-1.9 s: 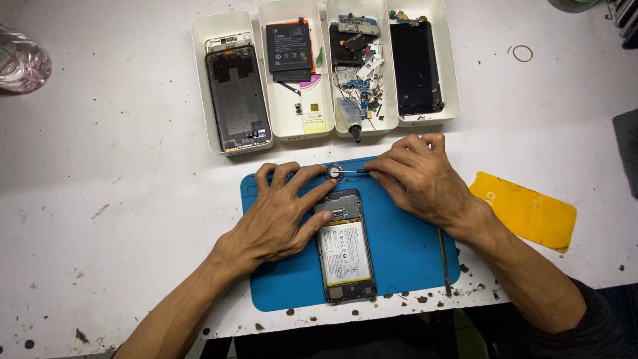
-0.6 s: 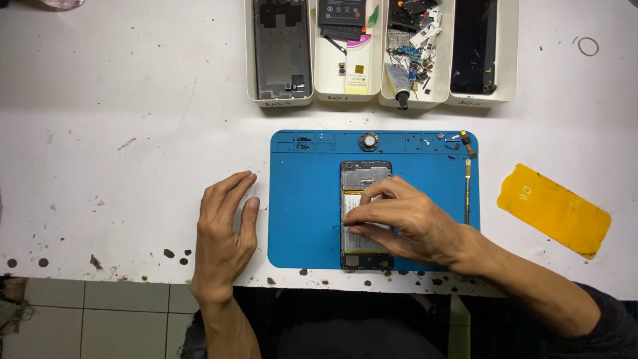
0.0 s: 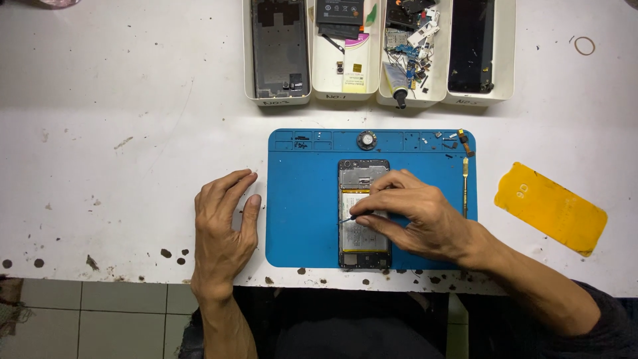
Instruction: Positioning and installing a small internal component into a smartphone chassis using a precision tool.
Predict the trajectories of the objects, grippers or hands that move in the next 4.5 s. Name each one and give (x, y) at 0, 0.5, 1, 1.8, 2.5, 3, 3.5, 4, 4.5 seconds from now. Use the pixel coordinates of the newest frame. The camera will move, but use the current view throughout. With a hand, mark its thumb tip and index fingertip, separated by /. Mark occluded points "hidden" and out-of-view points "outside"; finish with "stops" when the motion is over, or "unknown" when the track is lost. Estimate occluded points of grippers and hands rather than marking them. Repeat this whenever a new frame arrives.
small precision screwdriver: (356, 216) (356, 217) (382, 192) (376, 199) (384, 191) (362, 144) (339, 135) (343, 134) (378, 149)
left hand: (255, 195)/(257, 176) (257, 196)/(259, 178) (332, 232)/(334, 218) (322, 228)/(326, 217) (334, 227)/(333, 222) (301, 171)/(296, 171) (303, 132)/(302, 130) (292, 132)/(297, 127) (317, 175)/(329, 173)
right hand: (361, 216)/(351, 211) (360, 216)/(351, 213) (389, 192)/(387, 180) (382, 203)/(378, 189) (390, 191)/(388, 179) (363, 144)/(358, 138) (341, 138)/(334, 132) (346, 135)/(339, 130) (389, 146)/(382, 137)

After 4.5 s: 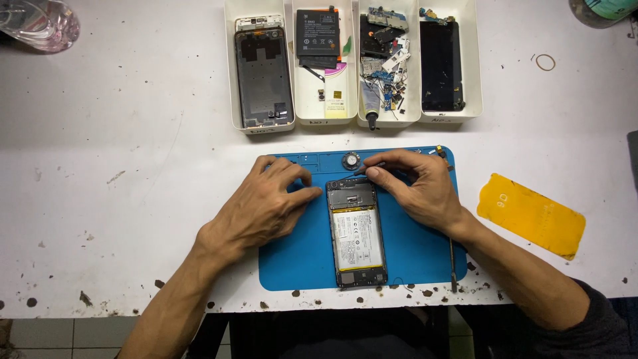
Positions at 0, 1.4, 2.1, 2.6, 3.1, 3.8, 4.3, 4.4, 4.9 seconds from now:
small precision screwdriver: (361, 171) (359, 170) (361, 170) (381, 156) (353, 157) (338, 168) (336, 170) stops
left hand: (306, 198)/(317, 195) (319, 184)/(322, 183) (320, 185)/(327, 184) (318, 188)/(329, 184) (314, 194)/(328, 187) (312, 190)/(320, 188) (311, 191)/(318, 187) stops
right hand: (371, 168)/(364, 160) (365, 168)/(361, 160) (368, 167)/(362, 159) (389, 151)/(381, 141) (360, 150)/(354, 122) (343, 159)/(337, 152) (341, 163)/(334, 156) (341, 163)/(332, 156) (338, 169)/(318, 162)

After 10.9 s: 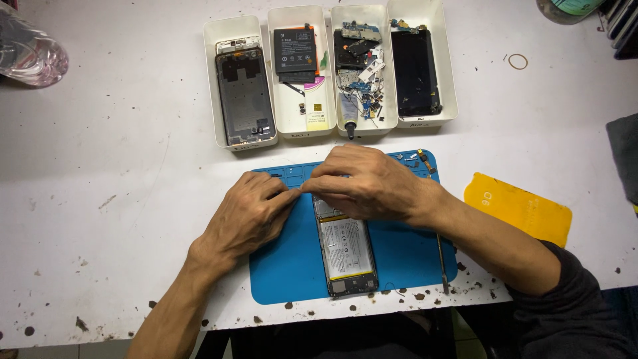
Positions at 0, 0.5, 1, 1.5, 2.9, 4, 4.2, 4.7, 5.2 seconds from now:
small precision screwdriver: hidden hidden (374, 160) (365, 172) (357, 176) (368, 177) (364, 177) (354, 174) (361, 176)
left hand: (290, 200)/(299, 193) (290, 200)/(299, 193) (316, 204)/(323, 183) (332, 203)/(336, 178) stops
right hand: (314, 188)/(303, 192) (311, 188)/(304, 192) (386, 164)/(385, 159) (380, 177)/(374, 174) (371, 191)/(365, 179) (385, 183)/(378, 180) (381, 183)/(374, 180) (370, 178)/(366, 179) (376, 180)/(369, 180)

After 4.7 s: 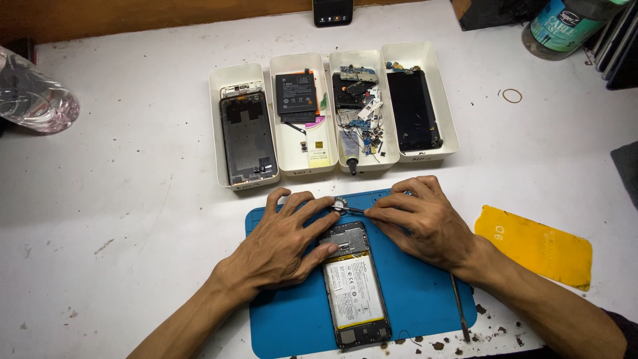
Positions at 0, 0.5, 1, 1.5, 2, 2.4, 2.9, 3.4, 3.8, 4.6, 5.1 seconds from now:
small precision screwdriver: (358, 211) (366, 213) (368, 215) (366, 213) (358, 209) (368, 210) (372, 209) (370, 212) (372, 212) (365, 210) (372, 209)
right hand: (375, 215)/(371, 216) (381, 218)/(374, 217) (384, 221)/(380, 219) (384, 218)/(379, 217) (372, 211)/(368, 209) (383, 211)/(377, 209) (385, 211)/(379, 206) (384, 215)/(377, 209) (385, 215)/(380, 214) (379, 211)/(375, 210) (386, 211)/(383, 210)

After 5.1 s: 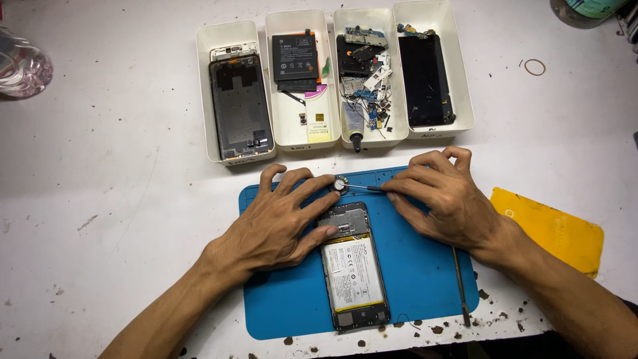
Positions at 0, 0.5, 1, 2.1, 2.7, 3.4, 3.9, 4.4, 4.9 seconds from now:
small precision screwdriver: (375, 188) (366, 191) (355, 187) stops
right hand: (390, 190)/(387, 190) (379, 193)/(376, 192) (371, 187)/(365, 189) (367, 183)/(363, 183) stops

